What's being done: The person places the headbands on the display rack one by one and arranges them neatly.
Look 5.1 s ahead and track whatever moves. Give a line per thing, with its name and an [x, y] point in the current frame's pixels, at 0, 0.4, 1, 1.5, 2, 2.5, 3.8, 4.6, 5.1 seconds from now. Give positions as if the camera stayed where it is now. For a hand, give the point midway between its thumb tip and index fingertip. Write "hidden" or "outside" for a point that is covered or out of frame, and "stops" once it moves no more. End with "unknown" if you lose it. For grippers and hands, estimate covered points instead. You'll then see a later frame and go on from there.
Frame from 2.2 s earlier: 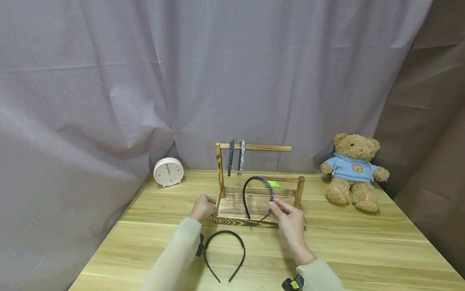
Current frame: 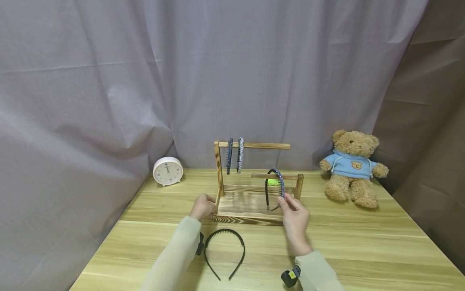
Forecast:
blue beaded headband: [281, 179] [286, 180] [292, 179] [293, 180] [288, 185] stops
right hand: [289, 195] [293, 196] [298, 196] [300, 198] [302, 201] [298, 209] [249, 245] [248, 245] [251, 237]

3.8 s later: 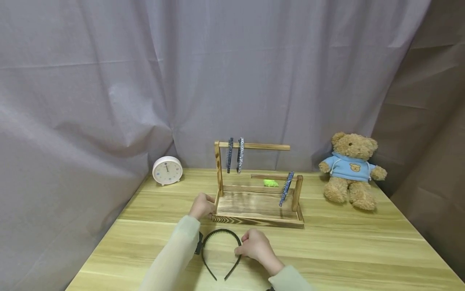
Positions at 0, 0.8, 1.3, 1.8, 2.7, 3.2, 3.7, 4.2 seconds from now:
black toothed headband: [221, 230] [222, 233] [225, 222] [235, 205] [248, 183] [250, 175] [254, 172] [262, 171]
right hand: [248, 245] [247, 245] [250, 238] [257, 225] [267, 207] [267, 199] [269, 196] [274, 195]

